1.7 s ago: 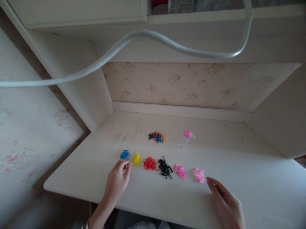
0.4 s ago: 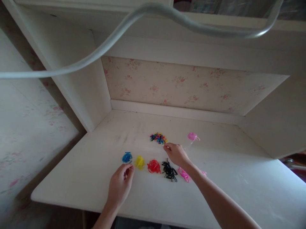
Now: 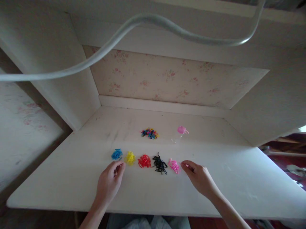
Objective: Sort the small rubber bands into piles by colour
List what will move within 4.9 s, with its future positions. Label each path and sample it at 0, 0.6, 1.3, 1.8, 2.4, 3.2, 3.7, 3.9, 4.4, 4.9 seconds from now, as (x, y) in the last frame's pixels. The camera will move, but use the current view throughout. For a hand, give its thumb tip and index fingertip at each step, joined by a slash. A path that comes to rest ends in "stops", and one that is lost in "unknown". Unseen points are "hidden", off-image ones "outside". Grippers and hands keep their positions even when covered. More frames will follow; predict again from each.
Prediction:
left hand: (124, 165)/(124, 165) (125, 166)/(124, 165) (146, 145)/(146, 147) (149, 134)/(149, 133) (151, 131)/(149, 132) (175, 162)/(175, 164) (136, 157)/(135, 153) (116, 172)/(113, 169) (115, 170)/(114, 170) (116, 176)/(117, 173)
right hand: (184, 164)/(181, 168) (196, 172)/(194, 171) (206, 179)/(204, 177) (205, 178)/(202, 177) (204, 177)/(201, 177) (205, 177)/(201, 177) (205, 178)/(201, 178) (202, 177)/(200, 177) (181, 173)/(180, 173) (154, 139)/(153, 137)

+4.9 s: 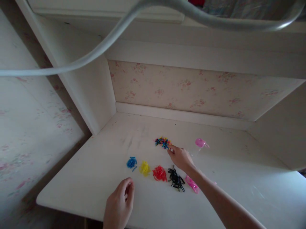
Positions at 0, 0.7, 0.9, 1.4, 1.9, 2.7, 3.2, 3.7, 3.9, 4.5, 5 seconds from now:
blue rubber band: hidden hidden hidden (167, 149) (167, 157) (140, 166) (129, 169) hidden hidden hidden hidden
blue rubber band: hidden hidden hidden hidden hidden (166, 188) (159, 185) (132, 160) hidden hidden hidden
left hand: (132, 186)/(133, 184) (133, 187)/(134, 185) (133, 187)/(134, 185) (133, 187)/(134, 184) (143, 182)/(143, 180) (140, 171)/(140, 168) (128, 171)/(127, 166) (121, 181)/(123, 180) (121, 182)/(123, 180) (130, 182)/(130, 180) (169, 157)/(168, 158)
right hand: (169, 150)/(167, 147) (165, 145)/(163, 143) (166, 145)/(164, 144) (169, 147)/(167, 148) (170, 157)/(167, 159) (168, 187)/(164, 191) (162, 186)/(159, 193) (136, 162)/(135, 166) (135, 161)/(134, 164) (215, 190)/(210, 185) (228, 203)/(222, 199)

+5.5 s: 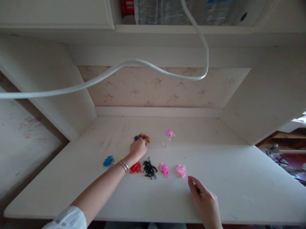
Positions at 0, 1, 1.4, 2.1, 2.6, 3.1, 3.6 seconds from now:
blue rubber band: hidden hidden hidden hidden (144, 142) (148, 141) (113, 156)
left hand: (146, 144)/(146, 145) (119, 167)/(118, 168) (112, 173)/(112, 173) (110, 173)/(112, 172) (110, 172)/(113, 172) (110, 172)/(113, 173) (112, 173)/(114, 179)
right hand: (190, 182)/(188, 180) (189, 185)/(188, 182) (188, 184)/(188, 182) (150, 152)/(150, 153) (144, 142)/(146, 143) (150, 141)/(150, 144) (118, 156)/(120, 160)

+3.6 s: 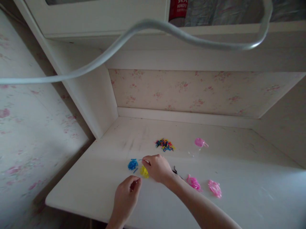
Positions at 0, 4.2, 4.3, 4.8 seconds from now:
blue rubber band: hidden (154, 147) (154, 146) (145, 149)
left hand: (140, 179)/(141, 185) (153, 147)/(153, 149) (153, 146)/(153, 148) (145, 145)/(143, 148)
right hand: (145, 160)/(146, 165) (224, 195)/(222, 200) (224, 195)/(223, 201) (226, 196)/(225, 204)

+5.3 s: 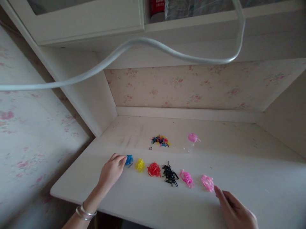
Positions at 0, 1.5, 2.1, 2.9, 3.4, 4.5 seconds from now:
black rubber band: (150, 148) (150, 148) (157, 155) (166, 164) (167, 164) hidden
left hand: (125, 158)/(126, 158) (123, 179)/(125, 175) (124, 181)/(127, 178) (125, 182)/(127, 179) (124, 182)/(127, 179) (158, 157)/(158, 159)
right hand: (215, 192)/(216, 194) (199, 185)/(202, 197) (150, 147)/(151, 149) (171, 166)/(174, 175) (173, 165)/(175, 174) (215, 203)/(212, 198)

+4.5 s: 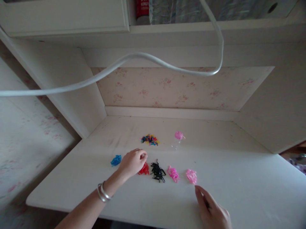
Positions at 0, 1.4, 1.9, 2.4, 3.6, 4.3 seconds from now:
yellow rubber band: hidden hidden hidden hidden (156, 143) (161, 147)
left hand: (146, 156)/(147, 157) (117, 153)/(118, 153) (111, 160)/(115, 158) (103, 169)/(103, 167) (105, 178)/(106, 174) (105, 178)/(106, 174)
right hand: (197, 194)/(195, 189) (200, 202)/(195, 192) unknown

